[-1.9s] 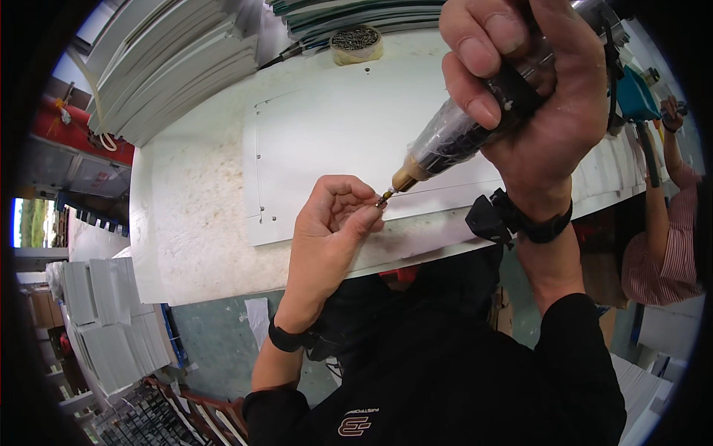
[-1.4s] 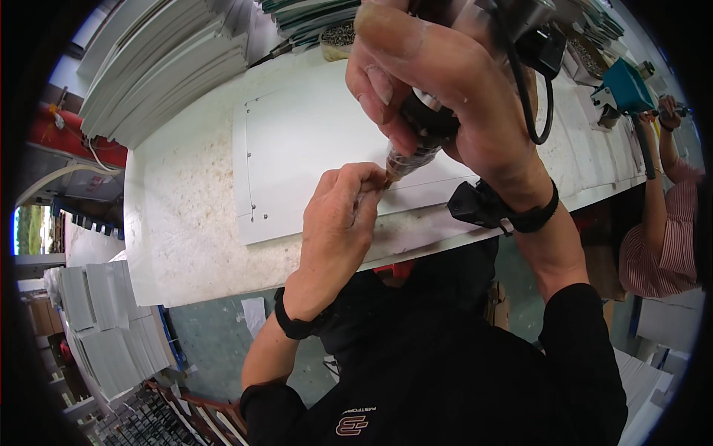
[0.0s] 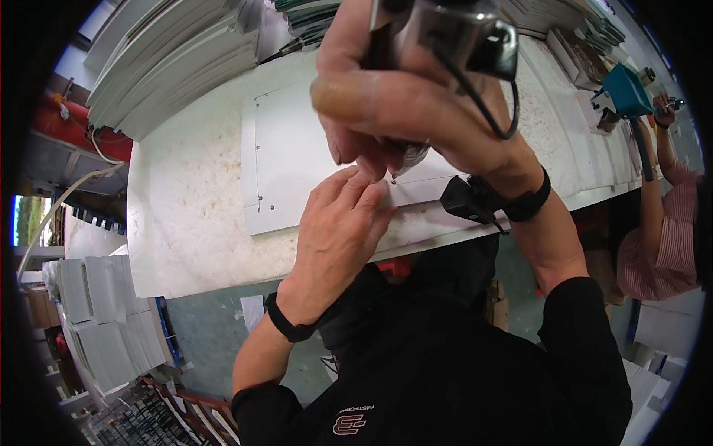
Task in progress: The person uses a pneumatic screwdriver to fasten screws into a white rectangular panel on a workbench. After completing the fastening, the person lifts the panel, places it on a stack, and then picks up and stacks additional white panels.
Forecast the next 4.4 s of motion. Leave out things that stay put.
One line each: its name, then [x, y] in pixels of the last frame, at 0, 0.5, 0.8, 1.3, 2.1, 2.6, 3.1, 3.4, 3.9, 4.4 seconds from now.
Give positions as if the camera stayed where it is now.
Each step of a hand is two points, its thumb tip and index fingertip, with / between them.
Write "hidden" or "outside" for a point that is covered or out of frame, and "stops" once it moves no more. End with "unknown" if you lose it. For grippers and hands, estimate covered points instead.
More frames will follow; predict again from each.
pneumatic screwdriver: [418, 78] [548, 63] [550, 64] [522, 55] [502, 51] [482, 34] outside outside outside [362, 2]
small metal screw: [393, 181] [393, 174] [393, 171] [393, 165] stops
small metal screw: hidden [425, 134] [415, 141] [395, 155] [393, 157] [383, 148] [367, 62] [367, 61] [365, 44] [365, 53]
left hand: [384, 211]/[382, 184] [423, 137]/[422, 125] [413, 138]/[416, 129] [398, 150]/[386, 144] [391, 151]/[379, 142] [384, 148]/[368, 137] [354, 83]/[355, 69] [352, 79]/[356, 65] [352, 93]/[353, 70] [364, 116]/[353, 78]
right hand: [324, 82]/[348, 102] outside/[534, 8] [585, 6]/[551, 15] outside outside outside outside outside outside outside

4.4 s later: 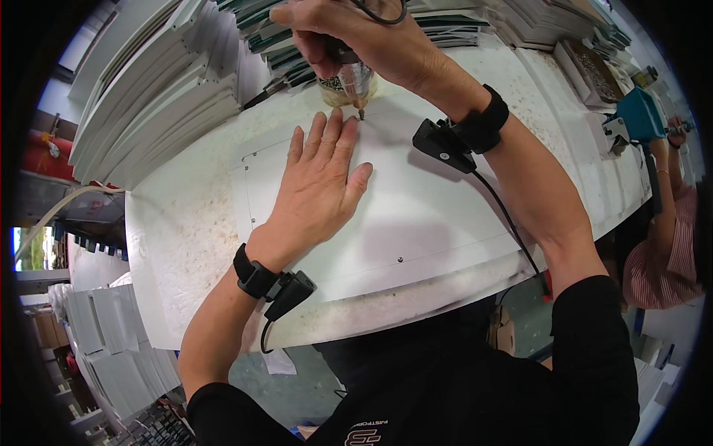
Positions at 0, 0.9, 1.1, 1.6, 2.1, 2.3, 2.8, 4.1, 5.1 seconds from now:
pneumatic screwdriver: [351, 54] [555, 85] [574, 106] [588, 130] [579, 132] [575, 133] [575, 136] [608, 212] [592, 171]
white framed mirror panel: [381, 184] [356, 197] [356, 197] [356, 197] [356, 197] [356, 197] [356, 197] [356, 197] [308, 205]
small metal screw: hidden hidden hidden [388, 161] [409, 183] [412, 184] [414, 183] [493, 216] [411, 242]
left hand: [362, 168]/[346, 121] [331, 83]/[328, 79] [329, 77]/[325, 74] [401, 156]/[399, 141] [419, 185]/[419, 168] [420, 186]/[421, 168] [423, 186]/[423, 168] [468, 218]/[480, 203] [415, 204]/[444, 188]
right hand: [278, 6]/[305, 40] [574, 10]/[549, 16] [607, 31]/[572, 35] [660, 79]/[626, 71] unknown

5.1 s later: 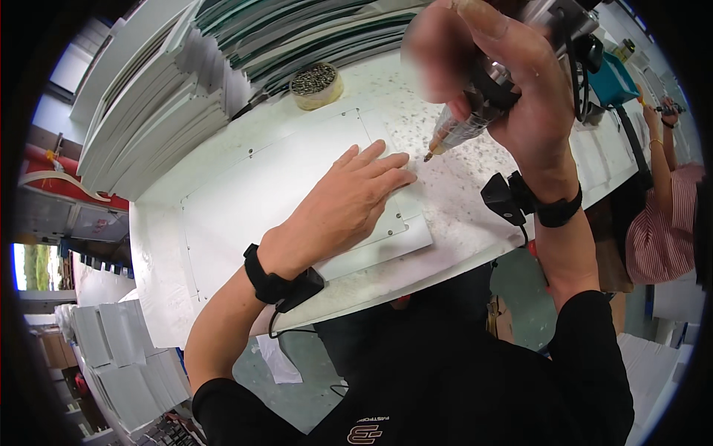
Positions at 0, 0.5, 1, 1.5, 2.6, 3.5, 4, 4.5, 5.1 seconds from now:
pneumatic screwdriver: [490, 87] [458, 79] [462, 87] [475, 86] [429, 80] [330, 99] [370, 61] [413, 33] [421, 32]
white framed mirror panel: [290, 201] [277, 213] stops
small metal screw: hidden hidden hidden [331, 141] [349, 171] [358, 165] stops
left hand: [384, 188]/[409, 169] [311, 83]/[309, 77] [304, 81]/[304, 78] [326, 132]/[326, 139] [341, 171]/[346, 173] [344, 172]/[347, 160] [331, 151]/[329, 143] [299, 88]/[296, 84] [311, 85]/[309, 80]
right hand: outside/[449, 39] [454, 6]/[432, 24] [464, 3]/[452, 36] [521, 0]/[493, 20] outside/[448, 4] [258, 51]/[291, 79] outside/[326, 1] outside outside

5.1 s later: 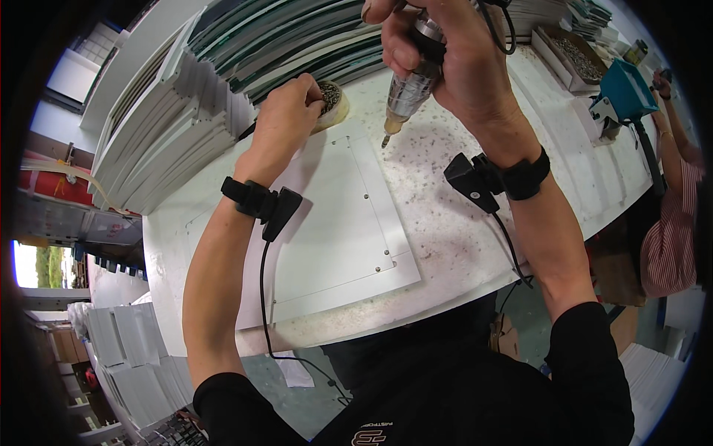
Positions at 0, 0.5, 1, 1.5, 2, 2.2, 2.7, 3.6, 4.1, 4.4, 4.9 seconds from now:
pneumatic screwdriver: [421, 61] [421, 69] [415, 89] [385, 85] [351, 83] [332, 80] [321, 88] [155, 218] [181, 187] [200, 178] [217, 167]
white framed mirror panel: [284, 232] [284, 232] [284, 232] [284, 232] [284, 232] [284, 232] [284, 232] [284, 232] [284, 232] [284, 232] [297, 223]
small metal screw: hidden [335, 146] [340, 191] [345, 192] [335, 159] [338, 145] [314, 152] hidden hidden hidden hidden
left hand: [318, 103]/[315, 98] [329, 146]/[326, 146] [338, 194]/[339, 179] [342, 196]/[337, 178] [343, 167]/[341, 148] [338, 155]/[339, 138] [329, 154]/[333, 135] [292, 289]/[287, 269] [224, 302]/[209, 292] [226, 303]/[208, 293] [235, 315]/[221, 298]
right hand: outside/[386, 3] outside outside/[397, 12] unknown

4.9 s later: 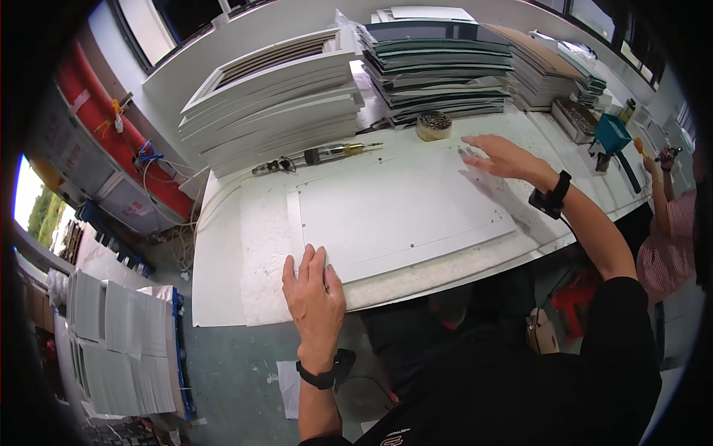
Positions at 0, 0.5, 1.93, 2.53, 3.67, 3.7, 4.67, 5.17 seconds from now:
white framed mirror panel: [401, 204] [428, 251] [564, 362] [615, 386] hidden hidden [612, 441] [605, 444]
left hand: [328, 273]/[319, 252] [335, 342]/[330, 334] [556, 310]/[549, 323] [601, 362]/[597, 362] [632, 417]/[629, 418] [632, 417]/[630, 418] [618, 416]/[616, 413] [603, 423]/[603, 421]
right hand: [462, 161]/[460, 140] [512, 240]/[519, 212] [576, 397]/[582, 394] [593, 434]/[606, 426] unknown

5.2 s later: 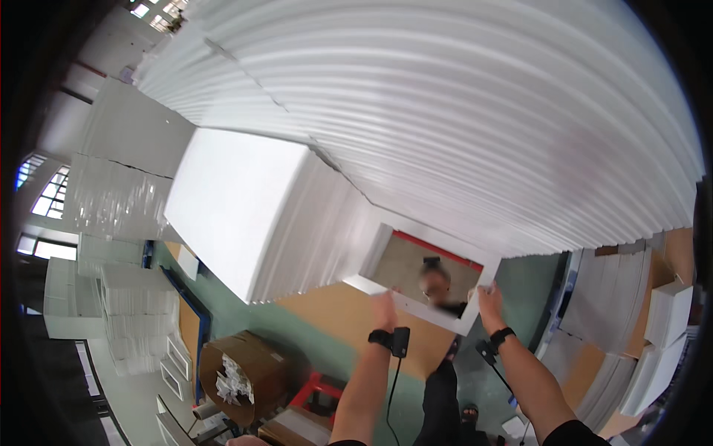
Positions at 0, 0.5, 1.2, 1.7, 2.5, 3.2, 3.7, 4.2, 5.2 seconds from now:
thin white sheet: [675, 312] [675, 312] [675, 312] [675, 309] [670, 315] [439, 312] [411, 274] [416, 273] [424, 280]
left hand: [398, 299]/[396, 300] [426, 350]/[426, 346] [626, 347]/[626, 332] [656, 295]/[661, 280] [630, 342]/[624, 339] [432, 333]/[433, 336] [407, 289]/[401, 298] [432, 301]/[416, 275] [438, 299]/[432, 277]
right hand: [480, 286]/[488, 280] [498, 324]/[502, 313] [629, 390]/[632, 384] [642, 365]/[642, 358] [637, 376]/[632, 372] [561, 401]/[560, 390] [550, 407]/[551, 398] [550, 400]/[549, 393] [560, 406]/[560, 399]

